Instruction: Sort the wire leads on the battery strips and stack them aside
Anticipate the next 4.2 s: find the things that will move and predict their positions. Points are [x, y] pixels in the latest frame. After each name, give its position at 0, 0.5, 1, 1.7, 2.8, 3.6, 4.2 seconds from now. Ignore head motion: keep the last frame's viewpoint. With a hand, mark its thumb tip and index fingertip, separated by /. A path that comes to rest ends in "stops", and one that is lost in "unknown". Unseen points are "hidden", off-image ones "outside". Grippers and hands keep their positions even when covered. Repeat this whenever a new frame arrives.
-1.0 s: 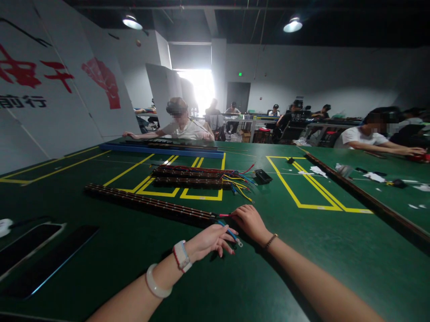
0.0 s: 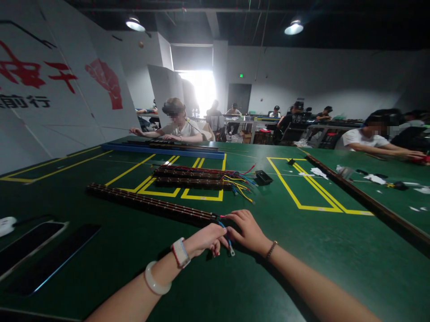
left hand: [231, 228]/[229, 243] [228, 222]/[229, 235] [229, 221]/[233, 233] [228, 219]/[228, 232] [228, 220]/[232, 238] [228, 226]/[228, 243] [229, 224]/[221, 244]
right hand: [229, 229]/[225, 219] [229, 241]/[227, 220] [230, 231]/[227, 229] [228, 235]/[229, 231] [234, 221]/[231, 219] [230, 226]/[226, 218] [229, 225]/[225, 216]

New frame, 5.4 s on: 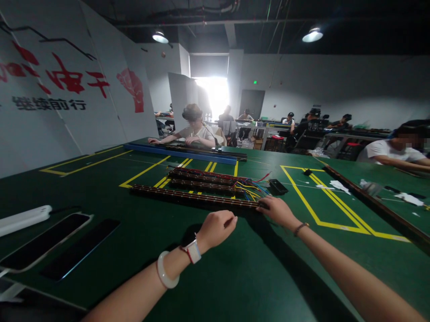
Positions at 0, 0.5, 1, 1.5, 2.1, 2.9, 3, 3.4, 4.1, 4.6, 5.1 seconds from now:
long battery strip with red and blue leads: [195, 198] [216, 201] [213, 199] [215, 197] [221, 206] [265, 241] [271, 245] [319, 264] [349, 266] [345, 264] [345, 264]
bundle of battery strips with multicolored leads: [204, 181] [204, 181] [206, 181] [207, 182] [221, 188] [261, 214] [267, 217] [324, 233] [363, 249] [356, 240] [364, 246]
small black box: [277, 187] [277, 187] [277, 187] [277, 187] [296, 200] [391, 265] [401, 272] hidden hidden hidden hidden
left hand: [237, 219]/[235, 229] [220, 204]/[219, 188] [220, 202]/[217, 183] [223, 199]/[219, 184] [231, 210]/[227, 193] [278, 250]/[269, 221] [285, 255]/[276, 225] [345, 284]/[337, 250] [320, 290]/[329, 267] [238, 246]/[245, 231] [232, 237]/[236, 225]
right hand: [258, 208]/[259, 204] [271, 204]/[271, 197] [235, 186]/[238, 179] [234, 189]/[237, 178] [244, 199]/[246, 188] [298, 236]/[296, 219] [307, 242]/[305, 223] [391, 294]/[386, 264] [368, 254]/[370, 248] [350, 240]/[361, 246] [379, 252]/[391, 262]

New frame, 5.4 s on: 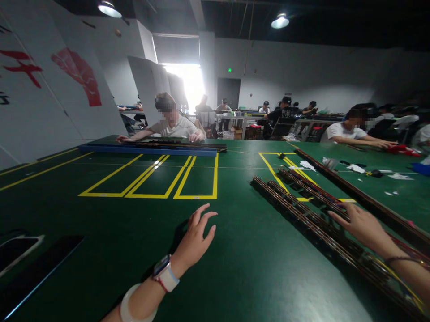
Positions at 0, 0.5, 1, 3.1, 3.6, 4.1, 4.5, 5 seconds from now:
long battery strip with red and blue leads: [312, 229] [313, 227] [322, 215] [166, 207] [171, 207] [148, 207] [147, 207] [144, 207]
bundle of battery strips with multicolored leads: [329, 210] [332, 212] [331, 206] [328, 201] stops
right hand: [330, 214]/[335, 208] [306, 222]/[309, 209] [307, 204]/[316, 200] [191, 208]/[191, 199] [248, 215]/[249, 211] [221, 214]/[223, 212] [232, 220]/[232, 220] [228, 220]/[231, 223]

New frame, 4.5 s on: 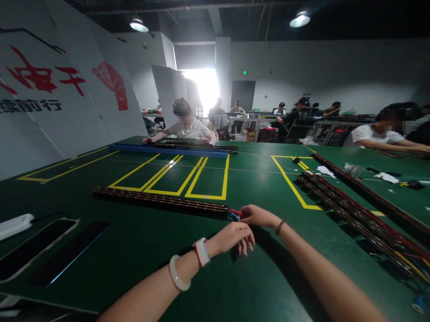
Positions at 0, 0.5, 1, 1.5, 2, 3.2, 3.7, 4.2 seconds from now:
left hand: [251, 232]/[253, 243] [235, 217]/[246, 228] [233, 216]/[237, 223] [233, 216]/[241, 229] [232, 214]/[242, 230] [237, 217]/[235, 228] [230, 211]/[229, 229] [232, 214]/[238, 223]
right hand: [239, 222]/[240, 221] [235, 221]/[238, 225] [233, 230]/[230, 224] [238, 223]/[240, 229] [235, 209]/[232, 207] [240, 204]/[238, 203] [231, 224]/[232, 204] [234, 218]/[231, 214]

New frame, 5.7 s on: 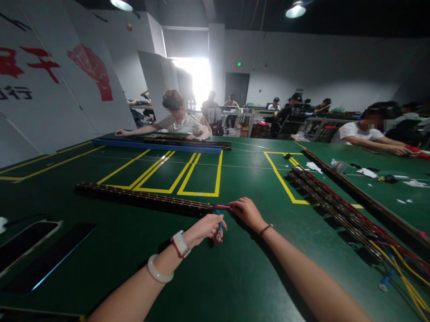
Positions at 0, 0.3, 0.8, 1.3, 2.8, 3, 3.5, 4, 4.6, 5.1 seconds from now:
right hand: [231, 209]/[230, 206] [230, 209]/[229, 206] [224, 221]/[222, 205] [225, 229]/[223, 209] [231, 217]/[231, 220] [234, 209]/[231, 208] [232, 209]/[229, 205] [231, 210]/[229, 204] [219, 234]/[219, 206] [227, 217]/[225, 210]

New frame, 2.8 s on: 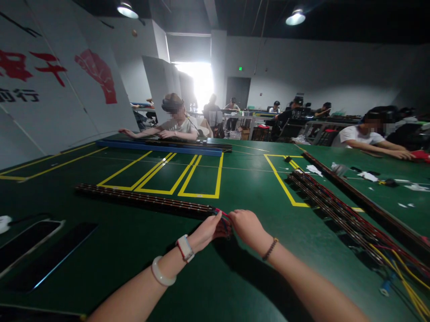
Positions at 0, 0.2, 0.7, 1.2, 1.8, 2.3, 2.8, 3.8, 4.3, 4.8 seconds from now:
left hand: [224, 212]/[228, 223] [225, 214]/[229, 223] [225, 215]/[228, 224] [224, 217]/[220, 231] [223, 216]/[219, 228] [224, 211]/[228, 228] [224, 213]/[228, 217] [226, 214]/[227, 225] [225, 214]/[227, 224] [225, 217]/[220, 230]
right hand: [231, 219]/[231, 222] [234, 211]/[231, 210] [232, 211]/[229, 207] [232, 212]/[229, 206] [219, 236]/[219, 207] [227, 219]/[225, 212] [224, 223]/[223, 218] [235, 214]/[228, 209] [231, 213]/[226, 210] [220, 230]/[218, 210]

